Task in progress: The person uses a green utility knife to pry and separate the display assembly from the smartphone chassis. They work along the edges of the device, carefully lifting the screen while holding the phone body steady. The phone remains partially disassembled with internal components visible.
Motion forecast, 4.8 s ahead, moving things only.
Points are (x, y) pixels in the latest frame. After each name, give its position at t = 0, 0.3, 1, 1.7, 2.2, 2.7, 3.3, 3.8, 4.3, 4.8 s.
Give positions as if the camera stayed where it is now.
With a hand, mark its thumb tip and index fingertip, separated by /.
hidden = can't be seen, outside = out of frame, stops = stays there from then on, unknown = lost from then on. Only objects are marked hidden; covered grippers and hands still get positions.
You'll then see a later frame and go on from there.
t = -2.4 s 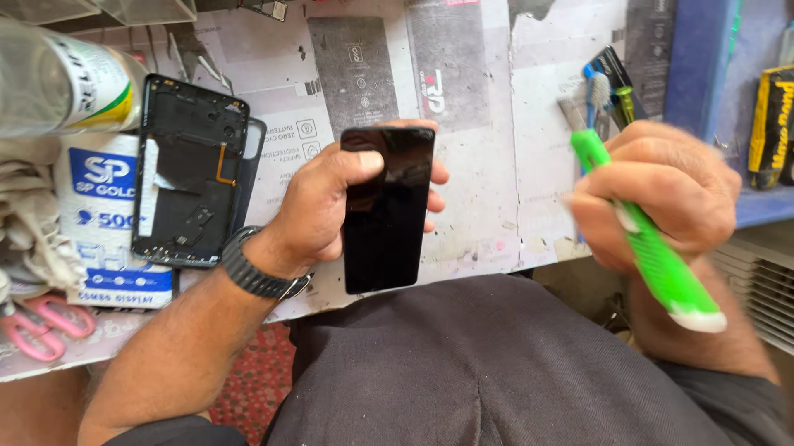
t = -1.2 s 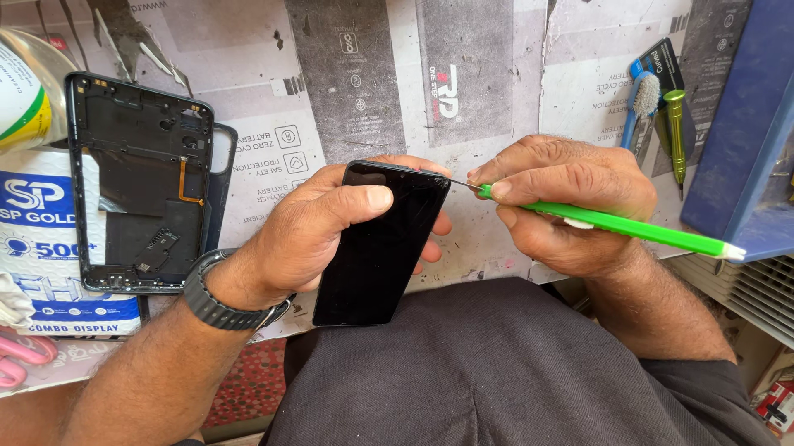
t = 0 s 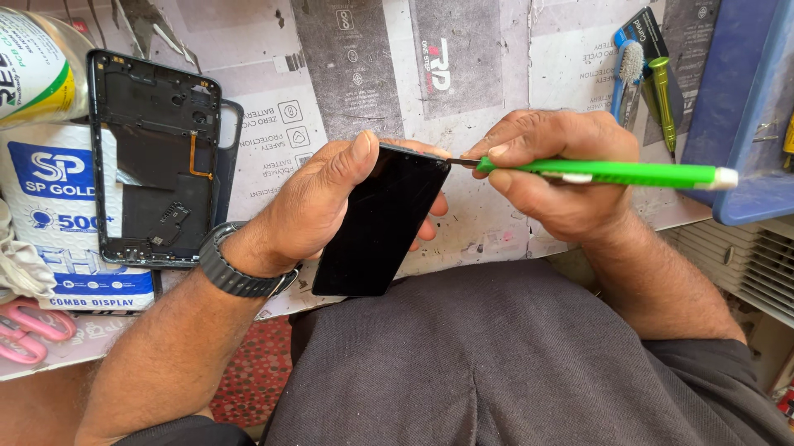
black smartphone: (377, 221) (379, 219) (385, 217) (391, 216) (390, 218) (392, 219) (392, 217) (392, 217) (390, 220) (396, 222)
green utility knife: (600, 171) (604, 159) (600, 182) (596, 157) (590, 148) (587, 141) (597, 159) (582, 206) (590, 183) (602, 189)
right hand: (493, 167)/(499, 155) (501, 163)/(503, 152) (494, 162)/(507, 153) (498, 157)/(503, 150) (498, 155)/(506, 151) (501, 152)/(509, 141) (497, 157)/(507, 145) (486, 170)/(499, 167) (493, 162)/(501, 154) (501, 164)/(509, 155)

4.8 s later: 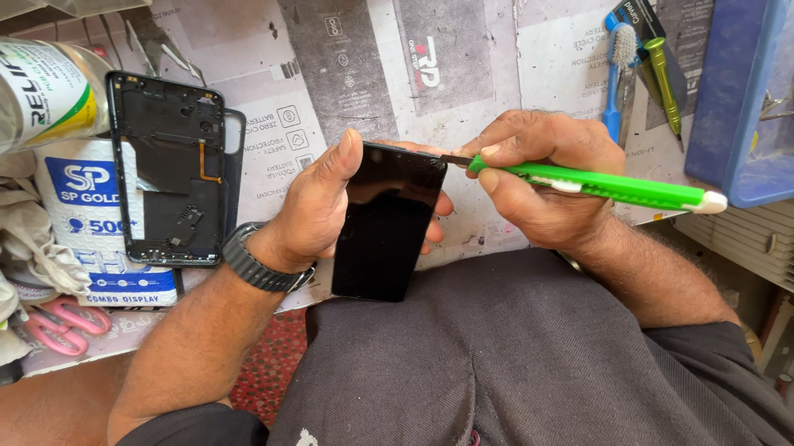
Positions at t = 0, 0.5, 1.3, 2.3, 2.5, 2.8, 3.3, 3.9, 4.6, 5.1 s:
green utility knife: (589, 183) (580, 194) (575, 201) (596, 133) (593, 128) (588, 119) (570, 106) (559, 100) (609, 160) (591, 127)
left hand: (347, 131)/(438, 161) (341, 130)/(444, 146) (339, 130)/(442, 149) (345, 138)/(441, 154) (348, 139)/(441, 155) (351, 140)/(441, 157) (350, 138)/(441, 154) (351, 137)/(443, 154) (350, 140)/(448, 160) (353, 138)/(444, 153)
right hand: (488, 163)/(494, 153) (485, 160)/(496, 146) (475, 159)/(489, 154) (491, 148)/(493, 142) (494, 149)/(496, 142) (493, 147)/(496, 138) (494, 137)/(498, 137) (492, 135)/(493, 128) (498, 161)/(506, 150) (499, 149)/(510, 143)

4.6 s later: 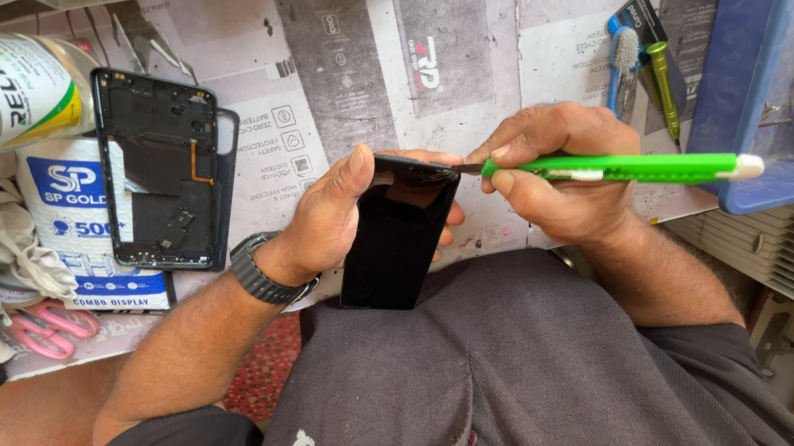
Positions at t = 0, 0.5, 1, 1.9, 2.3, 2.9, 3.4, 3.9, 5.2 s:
black smartphone: (396, 233) (399, 231) (400, 231) (396, 232) (393, 232) (392, 230) (392, 228) (394, 231) (391, 214)
green utility knife: (613, 167) (595, 133) (607, 192) (599, 215) (612, 186) (608, 193) (593, 209) (599, 193) (595, 116)
left hand: (354, 146)/(451, 165) (357, 143)/(446, 158) (359, 143)/(453, 161) (353, 143)/(452, 164) (351, 142)/(452, 162) (351, 141)/(447, 157) (344, 142)/(441, 150) (346, 146)/(441, 151) (347, 107)/(444, 117)
right hand: (501, 166)/(510, 156) (503, 154)/(513, 148) (509, 169)/(512, 162) (495, 177)/(507, 174) (507, 166)/(519, 154) (506, 168)/(514, 160) (489, 172)/(506, 161) (498, 163)/(507, 157) (482, 137)/(485, 122)

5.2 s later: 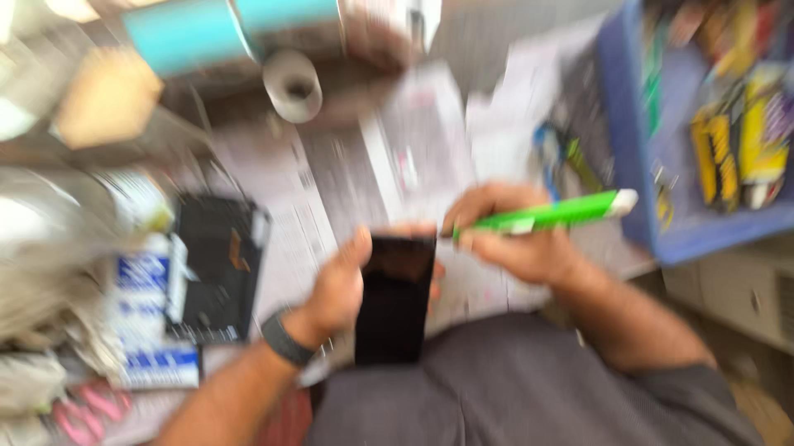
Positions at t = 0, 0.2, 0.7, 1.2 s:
green utility knife: (543, 218) (536, 205) (548, 188) (542, 179)
left hand: (362, 218)/(435, 224) (361, 225)/(433, 224) (372, 224)/(447, 224) (373, 200)/(447, 221)
right hand: (464, 237)/(464, 226) (463, 229)/(466, 216) (482, 224)/(485, 212) (475, 218)/(476, 207)

